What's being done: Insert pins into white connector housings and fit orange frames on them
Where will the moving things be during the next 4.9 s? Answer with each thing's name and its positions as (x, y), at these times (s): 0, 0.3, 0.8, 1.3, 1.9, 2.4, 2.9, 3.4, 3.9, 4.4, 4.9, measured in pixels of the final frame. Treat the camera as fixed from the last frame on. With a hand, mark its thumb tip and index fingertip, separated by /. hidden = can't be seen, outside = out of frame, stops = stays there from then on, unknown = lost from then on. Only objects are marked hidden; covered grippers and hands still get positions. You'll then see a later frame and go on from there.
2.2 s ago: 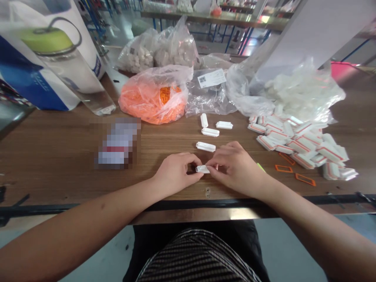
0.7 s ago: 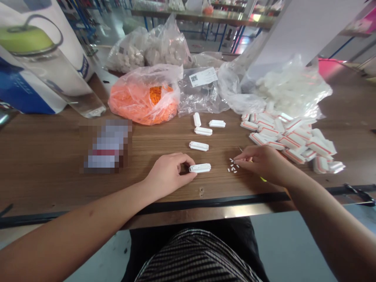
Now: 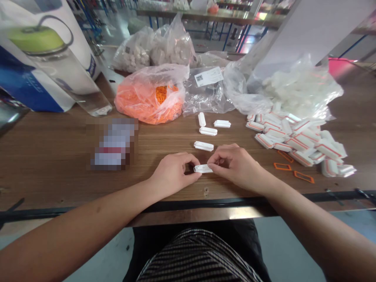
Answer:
right hand: (210, 165)/(211, 170) (209, 164)/(210, 170) (208, 165)/(210, 171) (208, 169)/(210, 176) (238, 160)/(234, 160) (230, 157)/(233, 162) (210, 163)/(211, 170) (218, 167)/(212, 168) (242, 162)/(242, 167) (241, 159)/(238, 161) (233, 158)/(234, 161)

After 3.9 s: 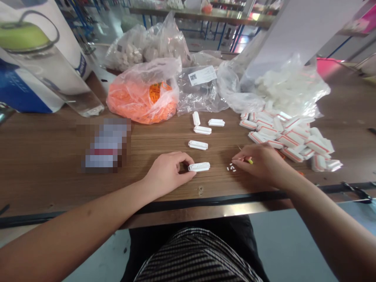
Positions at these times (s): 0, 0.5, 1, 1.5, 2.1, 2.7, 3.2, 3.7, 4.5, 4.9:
right hand: (235, 161)/(236, 165) (235, 158)/(232, 159) (227, 157)/(228, 159) (206, 162)/(206, 168) (206, 162)/(206, 169) (207, 165)/(205, 169) (241, 156)/(240, 161) (238, 159)/(236, 164) (243, 161)/(243, 167) (212, 162)/(213, 168)

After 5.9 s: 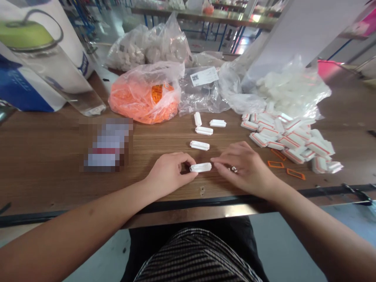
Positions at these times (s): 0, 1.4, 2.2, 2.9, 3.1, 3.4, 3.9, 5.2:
right hand: (218, 162)/(213, 166) (241, 163)/(242, 170) (240, 165)/(240, 170) (210, 161)/(211, 167) (211, 162)/(211, 169) (214, 163)/(211, 168) (242, 160)/(240, 166) (215, 167)/(216, 172)

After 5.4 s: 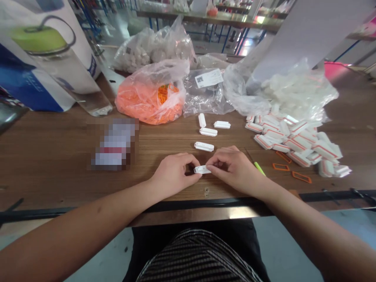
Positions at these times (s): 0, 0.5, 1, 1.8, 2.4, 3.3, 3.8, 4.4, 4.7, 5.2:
right hand: (207, 166)/(208, 171) (209, 170)/(210, 175) (239, 165)/(238, 170) (242, 165)/(241, 170) (210, 165)/(212, 170) (211, 170)/(210, 175) (238, 169)/(238, 173) (241, 169)/(239, 171) (240, 168)/(240, 173) (212, 165)/(213, 170)

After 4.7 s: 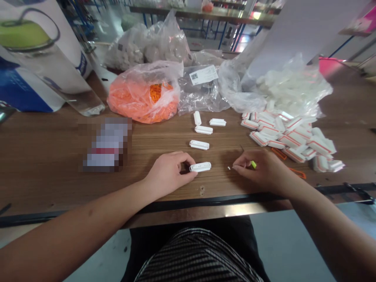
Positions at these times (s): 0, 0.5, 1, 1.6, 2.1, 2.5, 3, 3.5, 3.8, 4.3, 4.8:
left hand: (194, 172)/(193, 169) (194, 172)/(193, 169) (194, 173)/(193, 169) (194, 171)/(193, 169) (195, 173)/(194, 169) (195, 173)/(194, 170) (194, 172)/(194, 169) (189, 171)/(190, 168) (187, 170)/(190, 167) stops
right hand: (236, 166)/(236, 171) (207, 164)/(208, 169) (224, 160)/(220, 163) (232, 166)/(231, 172) (209, 164)/(209, 169) (208, 163)/(210, 169) (210, 170)/(207, 174) (247, 119)/(242, 124) (280, 106)/(271, 109) (257, 102)/(250, 98) (240, 109)/(242, 117)

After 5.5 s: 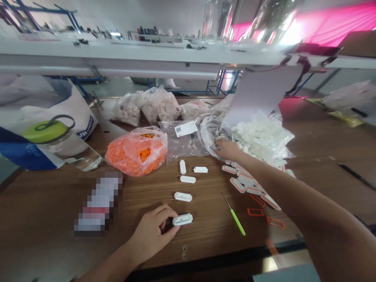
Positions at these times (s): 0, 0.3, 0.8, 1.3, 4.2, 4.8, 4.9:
translucent plastic bag of pins: (214, 136) (215, 136) (223, 138) (221, 137) (216, 132) (216, 137) (216, 137)
right hand: (213, 149)/(215, 146) (218, 146)/(217, 142) (232, 143)/(231, 145) (220, 134)/(224, 140) (206, 119)/(207, 119) (205, 195)/(214, 206) (207, 202)/(212, 211)

